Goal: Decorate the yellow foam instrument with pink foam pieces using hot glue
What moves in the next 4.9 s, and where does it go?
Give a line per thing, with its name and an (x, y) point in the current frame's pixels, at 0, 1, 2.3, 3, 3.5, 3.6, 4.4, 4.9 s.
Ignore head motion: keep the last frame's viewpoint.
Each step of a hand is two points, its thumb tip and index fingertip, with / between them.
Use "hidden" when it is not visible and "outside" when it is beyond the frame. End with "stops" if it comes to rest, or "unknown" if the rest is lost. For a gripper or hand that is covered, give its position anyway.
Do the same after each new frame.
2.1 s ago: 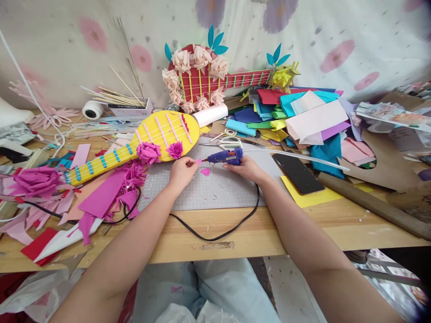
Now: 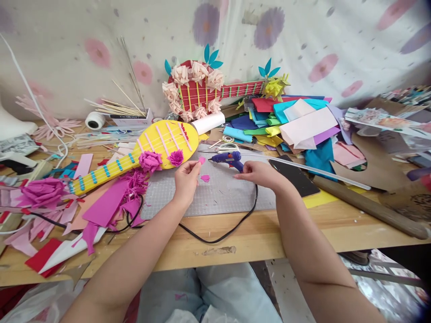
small pink foam petal: (202, 161) (188, 152) (191, 164) (182, 162) hidden hidden hidden hidden
left hand: (203, 162)/(201, 165) (190, 155)/(189, 158) (180, 158)/(171, 143) (178, 157)/(167, 144) (178, 157)/(168, 145) (178, 157)/(168, 146) (180, 164)/(172, 144) (178, 165)/(171, 144)
right hand: (231, 176)/(245, 174) (187, 157)/(188, 154) (192, 163)/(194, 156) (181, 163)/(190, 155) (180, 163)/(188, 154) (180, 161)/(188, 154) (185, 156)/(189, 151) (185, 157)/(188, 151)

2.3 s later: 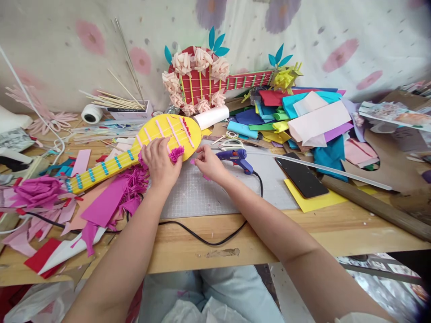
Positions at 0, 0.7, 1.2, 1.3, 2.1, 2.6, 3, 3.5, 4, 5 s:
small pink foam petal: (193, 161) (184, 160) hidden hidden hidden hidden hidden hidden hidden hidden
left hand: (181, 156)/(172, 139) (179, 155)/(168, 141) (179, 155)/(169, 142) (179, 155)/(169, 142) (182, 162)/(173, 141) (179, 163)/(172, 140) (178, 162)/(173, 141) (178, 163)/(173, 141) (173, 162)/(173, 143) (208, 175)/(204, 176)
right hand: (194, 161)/(196, 153) (182, 161)/(191, 152) (181, 161)/(189, 151) (182, 159)/(190, 151) (187, 154)/(191, 149) (187, 154)/(190, 148) (187, 156)/(185, 145) (186, 154)/(182, 141) (203, 161)/(197, 157) (229, 162)/(233, 159)

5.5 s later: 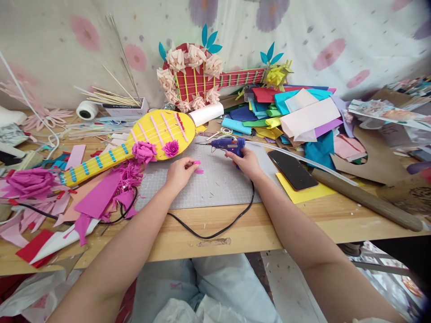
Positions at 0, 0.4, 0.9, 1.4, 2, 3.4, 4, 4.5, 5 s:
blue hot glue gun: (230, 145) (227, 149) (227, 150) (227, 150) (227, 150) (225, 156) (222, 158) stops
left hand: (199, 164)/(198, 165) (194, 159)/(194, 170) (192, 161)/(191, 163) (194, 168)/(195, 167) (190, 159)/(192, 159) (196, 164)/(197, 167) stops
right hand: (226, 153)/(227, 154) (223, 155)/(226, 154) (223, 155)/(227, 154) (223, 155)/(228, 156) (223, 155)/(227, 155) (221, 163)/(225, 168) (218, 164)/(225, 169) (218, 164)/(226, 169) (217, 166)/(222, 169)

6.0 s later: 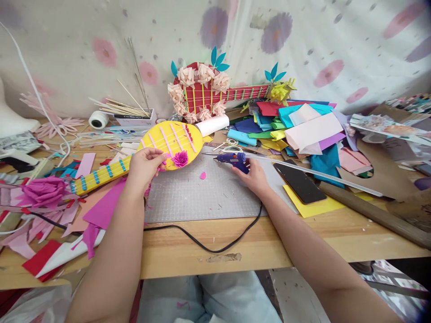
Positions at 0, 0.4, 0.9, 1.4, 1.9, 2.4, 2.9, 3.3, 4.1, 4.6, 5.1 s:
left hand: (169, 156)/(164, 154) (162, 154)/(157, 150) (157, 158)/(154, 150) (170, 162)/(168, 154) (173, 162)/(173, 158) (174, 161)/(173, 158) (173, 161)/(174, 157) (171, 161)/(173, 155) (173, 165)/(174, 151) (150, 157)/(144, 140) (139, 172)/(137, 151)
right hand: (232, 167)/(241, 161) (221, 183)/(231, 182) (173, 162)/(173, 146) (180, 157)/(185, 143) (181, 157)/(186, 142) (181, 157)/(186, 143) (180, 157)/(185, 143) (180, 156)/(186, 143) (179, 157)/(186, 143) (194, 153)/(195, 147) (205, 180)/(202, 174)

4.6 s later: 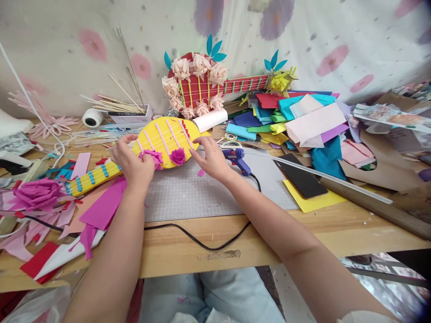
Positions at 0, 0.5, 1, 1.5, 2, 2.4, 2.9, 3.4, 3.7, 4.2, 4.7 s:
yellow foam instrument: (160, 145) (158, 146) (145, 152) (149, 155) (163, 147) (167, 146) (174, 135) stops
small pink foam petal: (201, 173) (201, 173) (201, 173) (201, 173) (201, 173) (201, 173) (201, 173) (201, 173) (201, 173) (201, 173) (216, 175)
left hand: (145, 155)/(137, 137) (136, 171)/(132, 149) (115, 160)/(120, 146) (123, 127)/(130, 125) (153, 108)/(160, 105) (152, 83)/(142, 53) (106, 121)/(110, 128) (192, 177)/(195, 166) (190, 174)/(196, 168) (197, 179)/(202, 172) (214, 175)/(205, 166)
right hand: (191, 150)/(192, 144) (203, 177)/(200, 171) (209, 172)/(203, 168) (214, 173)/(206, 163) (202, 166)/(200, 157) (198, 166)/(201, 161) (199, 164)/(205, 161) (203, 163)/(204, 157) (221, 174)/(214, 168) (221, 172)/(217, 169) (214, 171)/(216, 166)

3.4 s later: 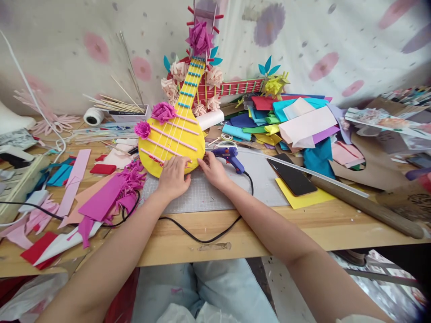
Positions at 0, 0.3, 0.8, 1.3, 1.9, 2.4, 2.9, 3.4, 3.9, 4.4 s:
left hand: (187, 174)/(190, 163) (186, 170)/(192, 165) (192, 176)/(197, 169) (208, 172)/(200, 164) (204, 176)/(199, 165) (203, 170)/(203, 172) (204, 172)/(204, 173) stops
right hand: (198, 160)/(200, 155) (215, 171)/(209, 166) (216, 170)/(212, 167) (208, 167)/(211, 164) (203, 171)/(209, 167) (219, 180)/(220, 177) (223, 160)/(227, 161) (227, 168)/(235, 173) stops

